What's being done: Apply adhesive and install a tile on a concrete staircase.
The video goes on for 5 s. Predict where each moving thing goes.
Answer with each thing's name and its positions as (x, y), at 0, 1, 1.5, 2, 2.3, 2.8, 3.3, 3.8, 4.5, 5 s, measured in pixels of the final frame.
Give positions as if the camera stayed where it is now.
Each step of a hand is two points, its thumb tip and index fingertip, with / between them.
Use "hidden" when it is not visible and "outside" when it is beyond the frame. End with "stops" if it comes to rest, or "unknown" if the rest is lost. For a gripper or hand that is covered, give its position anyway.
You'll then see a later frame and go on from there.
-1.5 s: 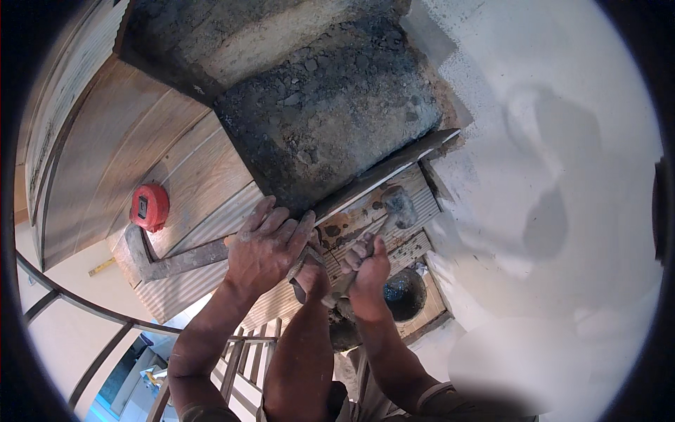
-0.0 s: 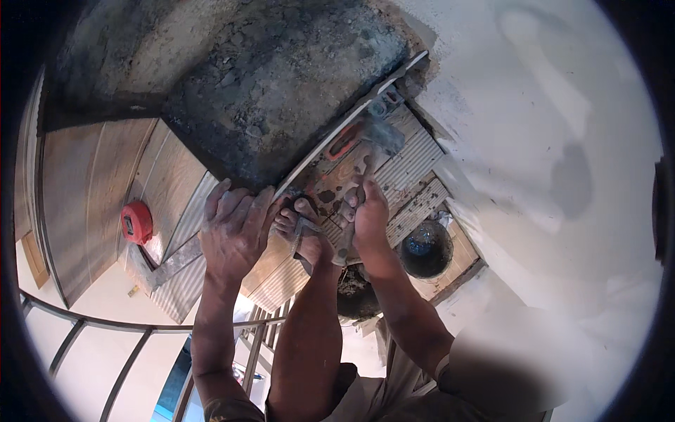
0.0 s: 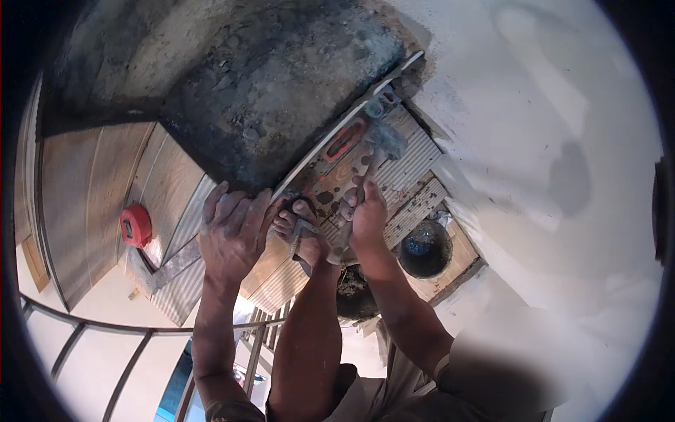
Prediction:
rubber mallet with wooden handle: (376, 162) (359, 159) (369, 152) (446, 102) (427, 100) (434, 102) (435, 126) (376, 173) (351, 174) (349, 173)
wood-look tile: (344, 121) (329, 125) (340, 127) (337, 129) (332, 133) (334, 131) (321, 143) (323, 138) stops
left hand: (273, 208)/(268, 193) (263, 208)/(258, 195) (270, 203)/(272, 178) (267, 208)/(279, 176) (265, 209)/(278, 177) (264, 209)/(278, 176) (263, 214)/(275, 172) (263, 209)/(272, 173) stops
right hand: (370, 176)/(354, 178) (351, 178)/(340, 177) (358, 177)/(352, 176) (436, 145)/(453, 121) (429, 145)/(444, 121) (429, 145)/(445, 121) (417, 177)/(423, 159) (382, 192)/(361, 191) (360, 198)/(337, 199) (356, 195)/(333, 196)

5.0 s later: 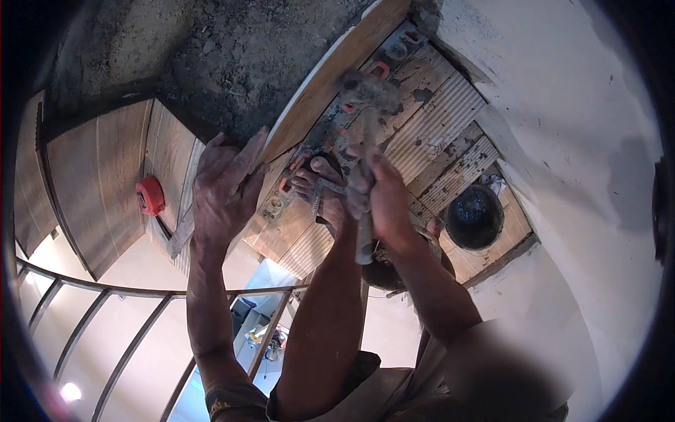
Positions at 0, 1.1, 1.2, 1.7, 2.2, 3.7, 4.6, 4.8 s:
rubber mallet with wooden handle: (370, 122) (422, 76) (408, 68) (415, 75) (425, 84) (421, 73) (418, 77) (409, 75)
wood-look tile: (327, 78) (343, 65) (344, 63) (332, 73) (334, 75) (334, 75) (331, 76) (326, 79)
left hand: (259, 168)/(266, 129) (280, 145)/(260, 156) stops
right hand: (379, 148)/(353, 150) (412, 84)/(389, 83) (412, 82)/(389, 80) (415, 88)/(389, 88) (415, 92)/(388, 94) (414, 87)/(390, 93) (413, 94)/(389, 101) (408, 97)/(384, 103)

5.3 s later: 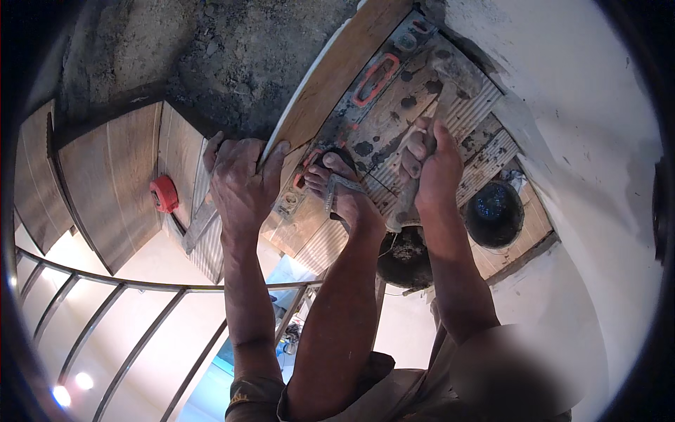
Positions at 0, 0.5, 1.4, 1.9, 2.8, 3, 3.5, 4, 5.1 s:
rubber mallet with wooden handle: (444, 101) (455, 128) (454, 123) (478, 94) (445, 55) (432, 51) (440, 51) (468, 104) (466, 101)
wood-look tile: (334, 72) (319, 84) (294, 124) (319, 113) (317, 105) (309, 111) (326, 88) (345, 65) (365, 57)
left hand: (281, 147)/(264, 157) (247, 139)/(246, 146) (259, 161)/(253, 151) (265, 144)/(249, 140) (280, 154)/(256, 145) (275, 160)/(240, 142) (269, 156)/(258, 151) (272, 162)/(261, 162) (285, 158)/(274, 158)
right hand: (440, 123)/(416, 124) (450, 150)/(430, 151) (443, 146)/(426, 147) (468, 112)/(440, 110) (433, 80)/(409, 85) (426, 73)/(401, 77) (427, 76)/(401, 79) (454, 132)/(438, 137) (462, 88)/(476, 77)

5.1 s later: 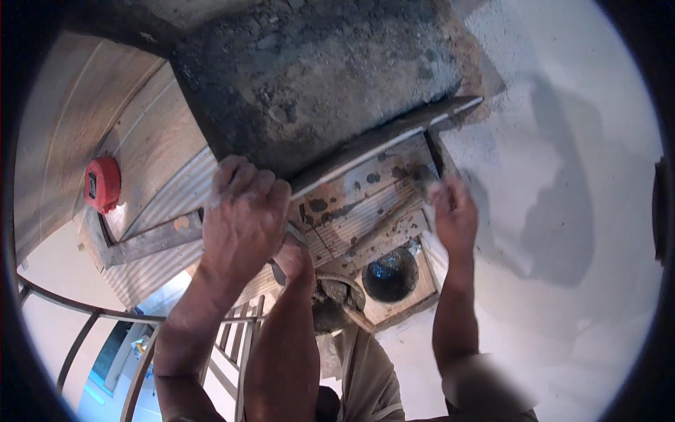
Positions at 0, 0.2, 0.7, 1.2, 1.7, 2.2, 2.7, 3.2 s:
rubber mallet with wooden handle: (420, 192) (411, 206) stops
wood-look tile: (385, 141) (364, 149) (343, 152) (307, 170) stops
trowel with wooden handle: (344, 304) (344, 304) (344, 304) (346, 301) (334, 301) (335, 313) (332, 307) (352, 315)
left hand: (285, 204)/(275, 200) (283, 201)/(271, 192) (286, 198)/(268, 193) (225, 291)/(228, 285) (260, 265)/(257, 262) (278, 250)/(267, 246) (287, 236)/(266, 230) (285, 208)/(265, 204)
right hand: (434, 190)/(443, 182) (446, 135)/(460, 109) (437, 141)/(444, 121) (351, 325)/(356, 311) (338, 321)/(341, 317) (341, 332)/(335, 316) (361, 325)/(354, 310) (386, 334)/(379, 322)

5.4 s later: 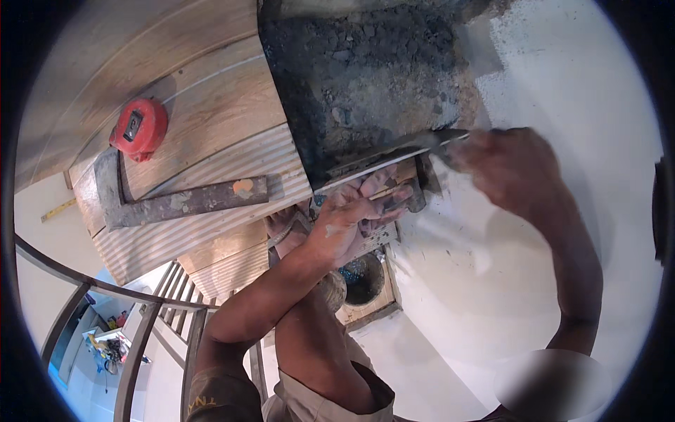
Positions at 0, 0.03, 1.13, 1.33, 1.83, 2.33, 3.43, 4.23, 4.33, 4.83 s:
wood-look tile: (388, 160) (384, 162) (381, 163) (388, 162) (387, 166) (386, 165) (378, 168) (375, 171) (376, 170) (390, 161)
trowel with wooden handle: (417, 145) (415, 144) (431, 130) (405, 154) (408, 156) (417, 158) (403, 159) (407, 161) (405, 160) (451, 142)
right hand: (478, 167)/(459, 151) (481, 166)/(462, 151) (498, 180)/(489, 162) (474, 192)/(458, 170) (471, 207)/(454, 182) (486, 223)/(476, 190) (458, 217)/(451, 191) (475, 222)/(466, 191) (472, 221)/(463, 192) (501, 185)/(501, 175)

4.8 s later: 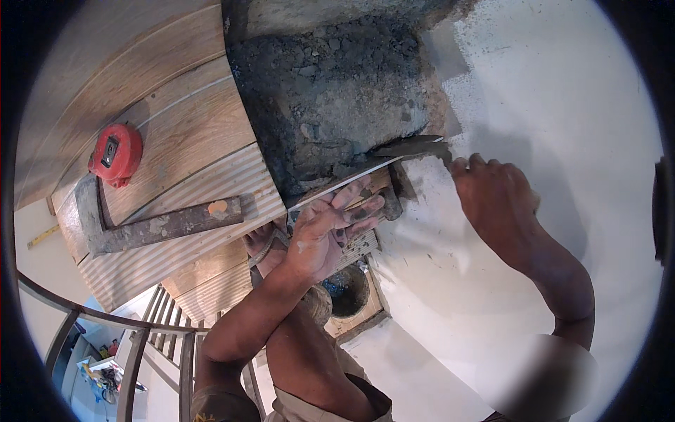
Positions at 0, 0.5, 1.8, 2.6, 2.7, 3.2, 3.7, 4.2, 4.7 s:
wood-look tile: (361, 172) (358, 174) (359, 175) (364, 172) (362, 174) (363, 175) (348, 182) (368, 171) (352, 182)
trowel with wooden handle: (420, 149) (401, 156) (406, 154) (404, 150) (418, 147) (396, 162) (382, 174) (353, 185) (381, 175)
left hand: (345, 220)/(360, 180) (346, 218)/(362, 179) (344, 219)/(360, 194) (339, 222)/(351, 176) (342, 221)/(355, 176) (341, 219)/(355, 175) (342, 219)/(352, 179) (342, 220)/(353, 184) (343, 220)/(354, 178)
right hand: (473, 186)/(472, 176) (456, 194)/(441, 178) (465, 199)/(462, 183) (455, 182)/(450, 176) (468, 181)/(459, 169) (446, 199)/(440, 186) (435, 214)/(424, 198) (405, 226)/(396, 215) (435, 217)/(422, 195)

